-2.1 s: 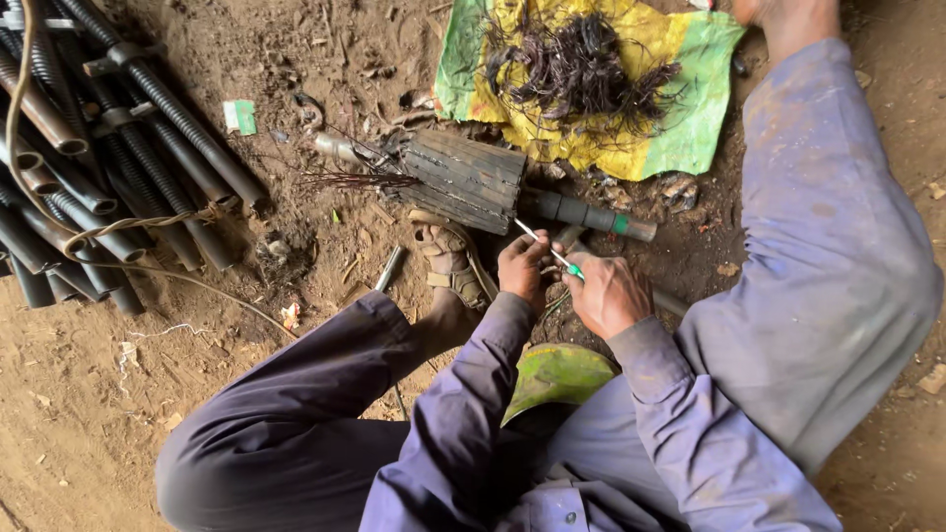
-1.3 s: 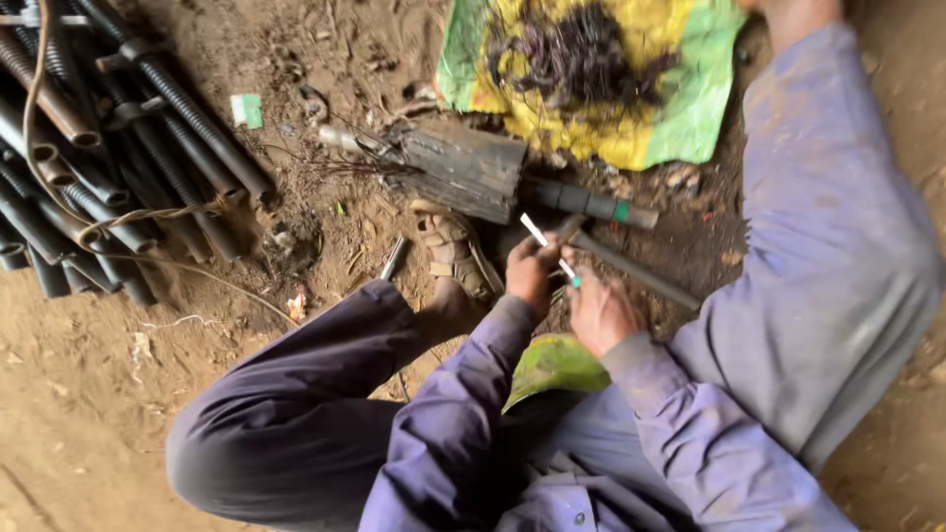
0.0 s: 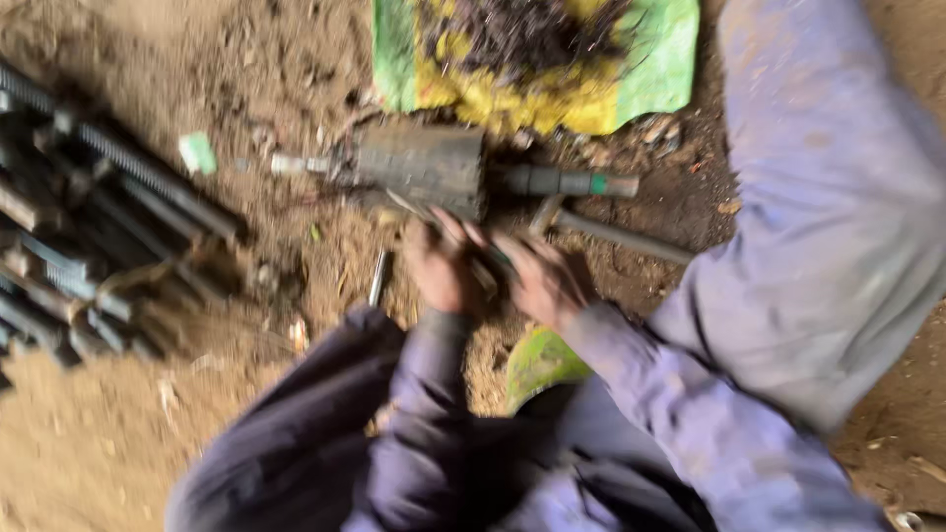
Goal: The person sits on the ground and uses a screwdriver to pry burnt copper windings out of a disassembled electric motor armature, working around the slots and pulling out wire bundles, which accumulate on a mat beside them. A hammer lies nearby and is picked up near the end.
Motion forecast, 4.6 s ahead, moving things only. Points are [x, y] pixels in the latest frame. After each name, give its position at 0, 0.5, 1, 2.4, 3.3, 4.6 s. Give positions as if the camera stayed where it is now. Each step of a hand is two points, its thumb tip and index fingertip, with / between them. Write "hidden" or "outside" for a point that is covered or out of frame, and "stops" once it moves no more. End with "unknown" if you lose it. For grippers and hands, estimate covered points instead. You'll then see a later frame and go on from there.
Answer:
green-handled screwdriver: [461, 236] [526, 246] [501, 244] [537, 225] [554, 232] [552, 232]
left hand: [451, 223]/[458, 234] [511, 226]/[512, 218] [484, 225]/[478, 220] [383, 182]/[398, 181] [521, 203]/[534, 209] [491, 204]/[502, 211]
right hand: [515, 265]/[500, 236] [545, 266]/[544, 253] [535, 266]/[519, 238] [552, 257]/[559, 232] [562, 252]/[566, 234] [566, 258]/[571, 237]

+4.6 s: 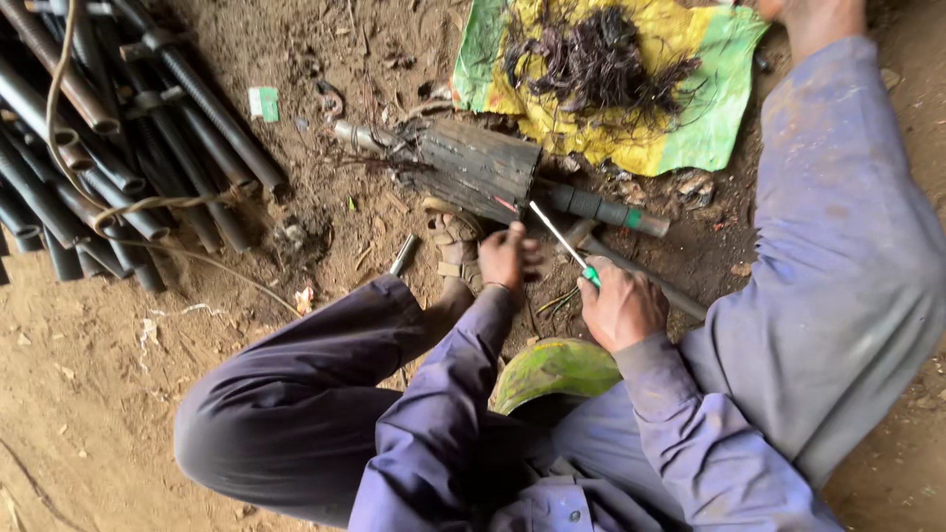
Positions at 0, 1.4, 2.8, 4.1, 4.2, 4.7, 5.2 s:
green-handled screwdriver: [573, 254] [581, 244] [489, 180] [847, 237] [892, 243] [878, 144] [653, 206]
left hand: [520, 218]/[526, 228] [409, 142]/[406, 172] [486, 198]/[486, 205] [315, 370]/[306, 278] [331, 360]/[321, 270] [340, 346]/[304, 278] [337, 364]/[287, 307]
right hand: [582, 281]/[590, 263] [591, 273]/[601, 259] [531, 244]/[519, 211] [884, 322]/[883, 276] [886, 294]/[886, 245] [908, 169]/[917, 103] [642, 225]/[650, 171]

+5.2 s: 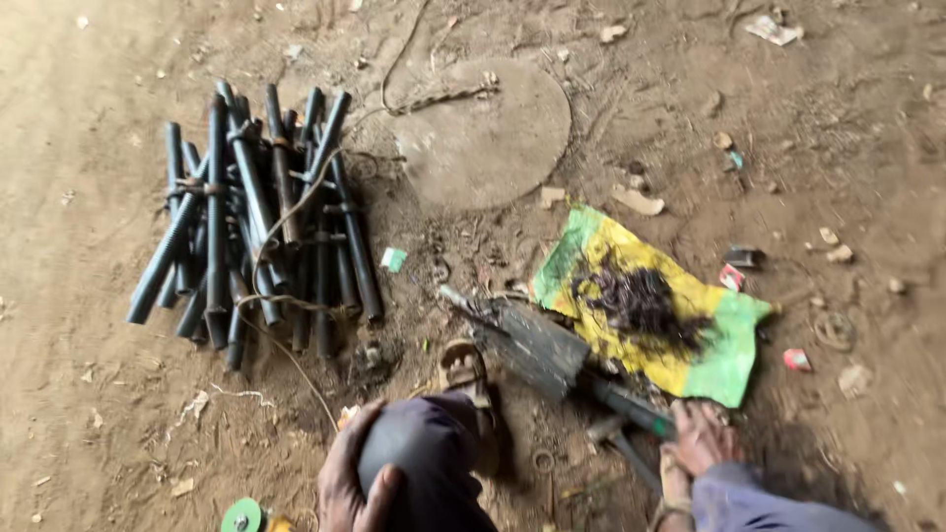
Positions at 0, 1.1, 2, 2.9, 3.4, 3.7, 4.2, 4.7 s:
green-handled screwdriver: [673, 429] [669, 382] [614, 432] [605, 442] [619, 435] [620, 436] [609, 455] [591, 447]
left hand: [395, 464]/[370, 404] [456, 477]/[482, 413] [593, 418]/[597, 412] [592, 418]/[597, 424] [596, 421]/[606, 422] [595, 422]/[605, 425] [597, 436]/[600, 441] [587, 425]/[572, 430]
right hand: [661, 444]/[672, 396] [676, 406]/[682, 383] [635, 453]/[632, 436] [653, 469]/[628, 443] [639, 450]/[636, 429] [641, 448]/[633, 426] [632, 477]/[623, 459] [618, 471]/[601, 463]

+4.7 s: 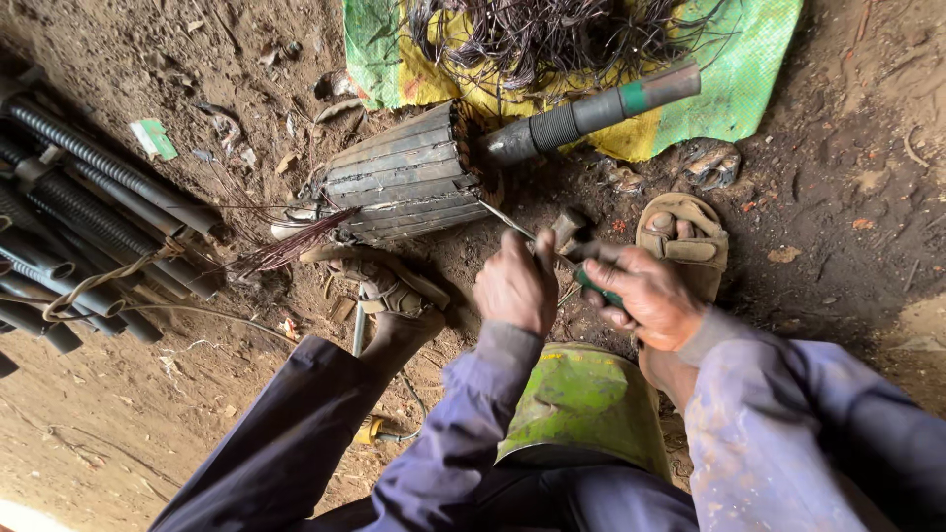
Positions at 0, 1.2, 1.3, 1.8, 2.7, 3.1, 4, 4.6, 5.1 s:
green-handled screwdriver: [556, 254] [567, 318] [559, 300] [561, 334] [565, 324] [574, 313] [557, 248] stops
left hand: [541, 237]/[526, 245] [595, 346]/[598, 329] [587, 334]/[590, 315] [584, 375]/[585, 366] [579, 352]/[588, 330] [598, 329]/[596, 310] [587, 273]/[591, 245] [598, 277]/[596, 253] [598, 274]/[597, 247]
right hand: [596, 267]/[577, 258] [605, 288]/[601, 272] [604, 283]/[602, 269] [606, 283]/[604, 265] [605, 279]/[604, 262] [611, 295]/[601, 281] [607, 289]/[612, 259] stops

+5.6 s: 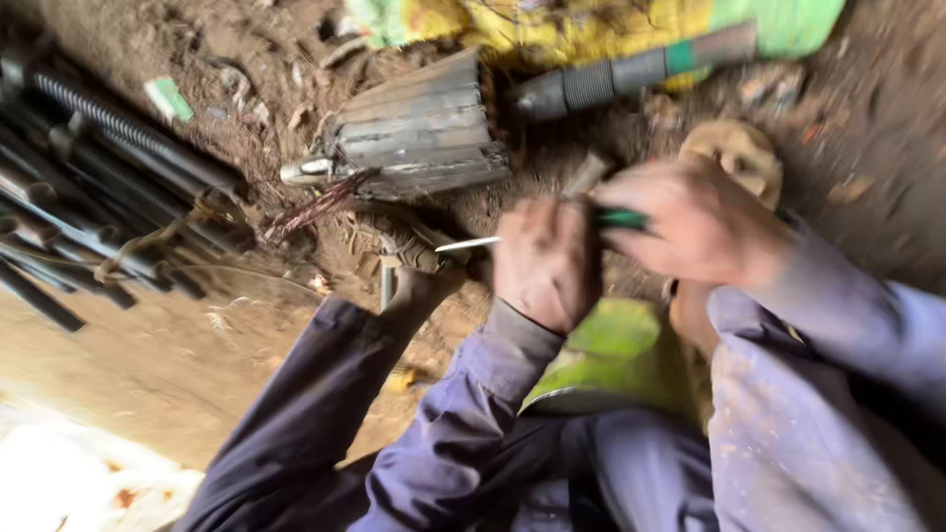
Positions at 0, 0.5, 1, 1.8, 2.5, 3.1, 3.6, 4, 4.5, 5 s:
green-handled screwdriver: [544, 229] [637, 184] [630, 195] [639, 186] [607, 187] [592, 193] [626, 186] [609, 204] [609, 241] [433, 342]
hammer with metal handle: [594, 180] [594, 180] [594, 180] [594, 180] [594, 180] [594, 180] [594, 180] [594, 180] [594, 180] [633, 213]
left hand: [584, 241]/[571, 194] [501, 159]/[498, 176] [479, 166]/[479, 199] [360, 218]/[358, 234] [547, 206]/[552, 209] [560, 178]/[574, 183] [497, 198]/[500, 197] [569, 194]/[581, 186] [574, 218]/[587, 227] [430, 363]/[439, 343]
right hand: [607, 246]/[597, 223] [676, 211]/[685, 185] [670, 221]/[684, 201] [676, 213]/[689, 191] [646, 206]/[652, 183] [634, 219]/[635, 214] [675, 215]/[679, 179] [665, 235]/[663, 197] [656, 278]/[659, 259] [632, 216]/[648, 195]

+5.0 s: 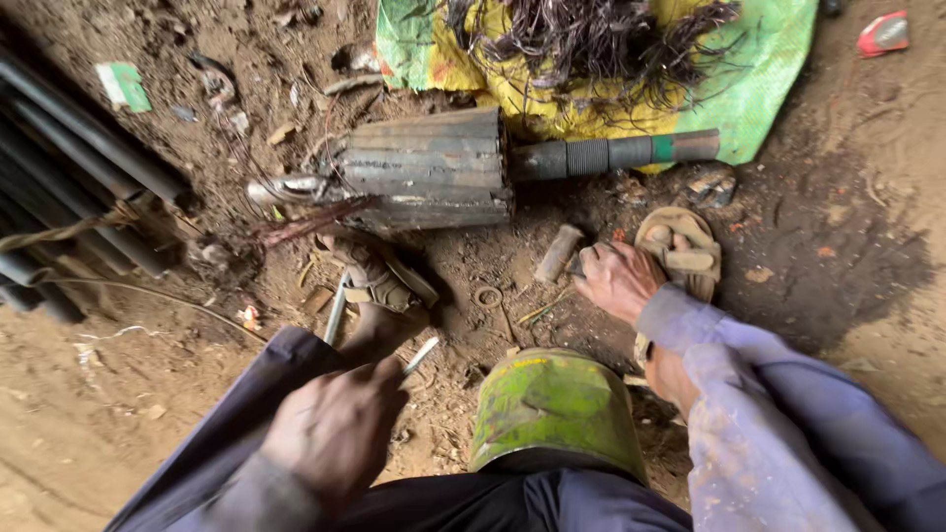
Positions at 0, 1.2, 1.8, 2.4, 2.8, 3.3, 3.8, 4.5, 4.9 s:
green-handled screwdriver: [387, 387] [277, 386] [279, 391] [524, 330] [520, 310] [523, 305] [532, 288] [517, 289] [521, 285]
hammer with metal handle: [594, 275] [624, 234] [594, 307] [562, 240] stops
left hand: [383, 410]/[393, 389] [294, 419]/[313, 352] [297, 397]/[309, 351] [514, 308]/[520, 323] [510, 290]/[522, 298] [519, 279]/[525, 294] [528, 260]/[538, 280] [522, 277]/[530, 301] [523, 270]/[531, 286]
right hand: [581, 280]/[595, 264] [615, 179]/[601, 189] [546, 256]/[547, 266] [542, 372]/[549, 358] [544, 349]/[552, 361] [547, 338]/[547, 364] [552, 323]/[553, 315] [539, 333]/[531, 341] [533, 337]/[527, 317]

